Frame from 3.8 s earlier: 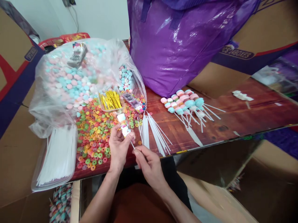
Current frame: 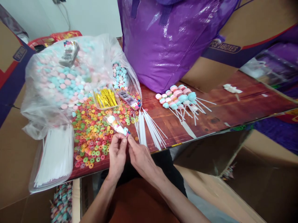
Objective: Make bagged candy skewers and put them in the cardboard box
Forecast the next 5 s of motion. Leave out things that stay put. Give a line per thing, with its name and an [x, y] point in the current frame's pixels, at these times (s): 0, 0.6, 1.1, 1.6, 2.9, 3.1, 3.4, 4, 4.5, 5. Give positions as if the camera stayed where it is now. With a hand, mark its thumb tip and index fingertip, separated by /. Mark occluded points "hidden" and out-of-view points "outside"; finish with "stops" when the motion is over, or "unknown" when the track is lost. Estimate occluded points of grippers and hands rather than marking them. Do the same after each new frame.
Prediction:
marshmallow candy skewer: [118, 127] [118, 129] [117, 125] [113, 125] [109, 124] [100, 124] [92, 124] [93, 123] [105, 120] [131, 119]
clear printed candy bag: [118, 127] [118, 129] [117, 126] [113, 125] [109, 123] [100, 124] [91, 123] [93, 121] [105, 120] [131, 119]
gold twist tie: hidden hidden hidden hidden hidden hidden hidden hidden [111, 129] [127, 134]
left hand: [126, 138]/[125, 140] [117, 134]/[126, 135] [130, 135]/[133, 132] [127, 135]/[130, 130] [116, 136]/[120, 136] [107, 134]/[111, 135] [98, 135]/[100, 136] [95, 135]/[99, 137] [104, 132]/[104, 133] [125, 133]/[124, 134]
right hand: [130, 145]/[126, 135] [134, 145]/[127, 142] [132, 141]/[130, 145] [127, 133]/[132, 146] [116, 134]/[117, 144] [116, 138]/[116, 144] [114, 108]/[115, 112] [109, 100]/[106, 97] [114, 125]/[114, 130] [128, 132]/[132, 139]

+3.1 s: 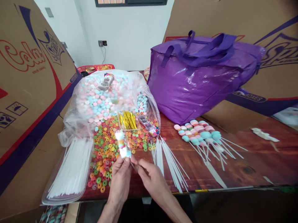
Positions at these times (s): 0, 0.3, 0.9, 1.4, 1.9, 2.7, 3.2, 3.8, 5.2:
marshmallow candy skewer: [122, 144] [115, 143] [116, 142] [127, 141] [154, 147] [156, 146] [161, 150] [166, 153] [183, 157]
clear printed candy bag: [122, 144] [115, 142] [116, 140] [127, 141] [154, 147] [156, 146] [161, 149] [167, 152] [183, 157]
gold twist tie: hidden hidden hidden [134, 153] [149, 163] [149, 161] [156, 167] [158, 167] [185, 176]
left hand: [130, 158]/[132, 159] [120, 156]/[120, 157] [116, 155]/[118, 157] [126, 154]/[124, 154] [148, 161]/[145, 162] [149, 155]/[145, 159] [160, 163]/[154, 162] [160, 166]/[157, 160] unknown
right hand: [136, 164]/[133, 171] [137, 132]/[137, 135] [131, 122]/[128, 118] [138, 150]/[136, 154] [149, 161]/[152, 170] [150, 160]/[151, 163] [160, 164]/[161, 168] [157, 162]/[159, 165] [190, 176]/[182, 180]

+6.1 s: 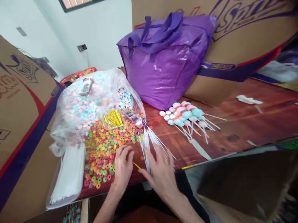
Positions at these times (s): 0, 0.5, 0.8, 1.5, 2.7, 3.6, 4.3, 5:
small bunch of white sticks: [153, 144] [152, 132] [161, 139] stops
clear printed candy bag: hidden hidden [132, 118] [131, 130] [138, 145] [132, 137] [132, 140] [135, 142]
marshmallow candy skewer: hidden hidden [165, 118] [165, 118] [165, 118] [171, 119] [151, 148] [142, 147]
left hand: [131, 151]/[133, 148] [132, 150]/[135, 146] [132, 150]/[135, 149] [136, 135]/[136, 135] [133, 138]/[130, 141] [124, 133]/[125, 137] [124, 135]/[123, 139] [135, 140]/[135, 139]
right hand: [143, 162]/[146, 148] [146, 134]/[148, 131] [141, 125]/[137, 126] [138, 143]/[136, 147] [155, 140]/[160, 154] [185, 131]/[180, 131] [173, 156]/[167, 158] [156, 156]/[153, 160]

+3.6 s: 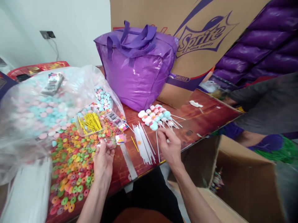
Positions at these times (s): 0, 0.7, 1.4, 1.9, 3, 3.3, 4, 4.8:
gold twist tie: [135, 144] [135, 144] [135, 144] [135, 144] [135, 144] [135, 144] [127, 150] [127, 152]
clear printed candy bag: [113, 141] [113, 144] [116, 146] [115, 145] [104, 145] [108, 144] [106, 144] [111, 146]
marshmallow candy skewer: [149, 121] [132, 150] [123, 151] [119, 148] [105, 145] [108, 145] [107, 145] [111, 147]
left hand: [104, 138]/[106, 143] [104, 141]/[103, 145] [116, 145]/[116, 144] [120, 147]/[121, 146] [109, 159]/[108, 161] [108, 157]/[108, 161] [109, 158]/[108, 162] [112, 160]/[112, 161]
right hand: [160, 131]/[156, 132] [152, 156]/[147, 158] [137, 158]/[135, 163] [133, 164]/[133, 171] [126, 156]/[125, 162] [137, 154]/[134, 155] [131, 149]/[124, 142] [131, 148]/[123, 142]

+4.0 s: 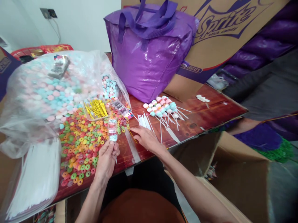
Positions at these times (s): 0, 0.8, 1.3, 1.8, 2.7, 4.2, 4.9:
gold twist tie: [133, 136] [133, 138] [131, 138] [120, 141] [122, 145] [184, 150] hidden
clear printed candy bag: [112, 129] [116, 132] [114, 127] [124, 125] [129, 131] [155, 135] [243, 155]
marshmallow candy skewer: [113, 131] [116, 133] [114, 128] [123, 126] [128, 132] [155, 136] [243, 155]
left hand: [116, 142]/[115, 146] [119, 143]/[118, 145] [115, 139]/[114, 141] [121, 141]/[118, 139] [124, 144]/[123, 142] [151, 146]/[149, 147] [127, 113]/[128, 111]
right hand: [135, 136]/[129, 129] [135, 136]/[127, 129] [134, 137]/[136, 138] [122, 140]/[125, 144] [124, 143]/[124, 144] [159, 147]/[152, 146] [210, 149]/[200, 148]

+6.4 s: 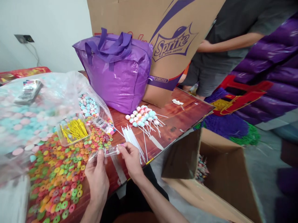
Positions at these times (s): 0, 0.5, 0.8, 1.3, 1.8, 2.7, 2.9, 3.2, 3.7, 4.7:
clear printed candy bag: [108, 152] [107, 146] [104, 147] [101, 151] [98, 157] [99, 161] [98, 156] [96, 158] [94, 153] [91, 157]
marshmallow candy skewer: hidden hidden [141, 120] [124, 135] [113, 135] [110, 140] [111, 138] [109, 140] [122, 152] [130, 141]
left hand: [103, 150]/[102, 154] [99, 144]/[97, 150] [92, 146]/[95, 149] [90, 150]/[91, 153] [90, 158]/[91, 158] [80, 157]/[84, 161] [81, 158]/[88, 155] [89, 156]/[87, 159] [84, 153]/[85, 155] [84, 153]/[83, 154]
right hand: [120, 145]/[122, 153] [144, 124]/[142, 127] [150, 124]/[148, 125] [128, 150]/[129, 157] [111, 155]/[112, 155] [110, 159]/[111, 164] [110, 157]/[112, 161] [110, 158]/[112, 162] [130, 164]/[127, 173] [136, 148]/[138, 157]

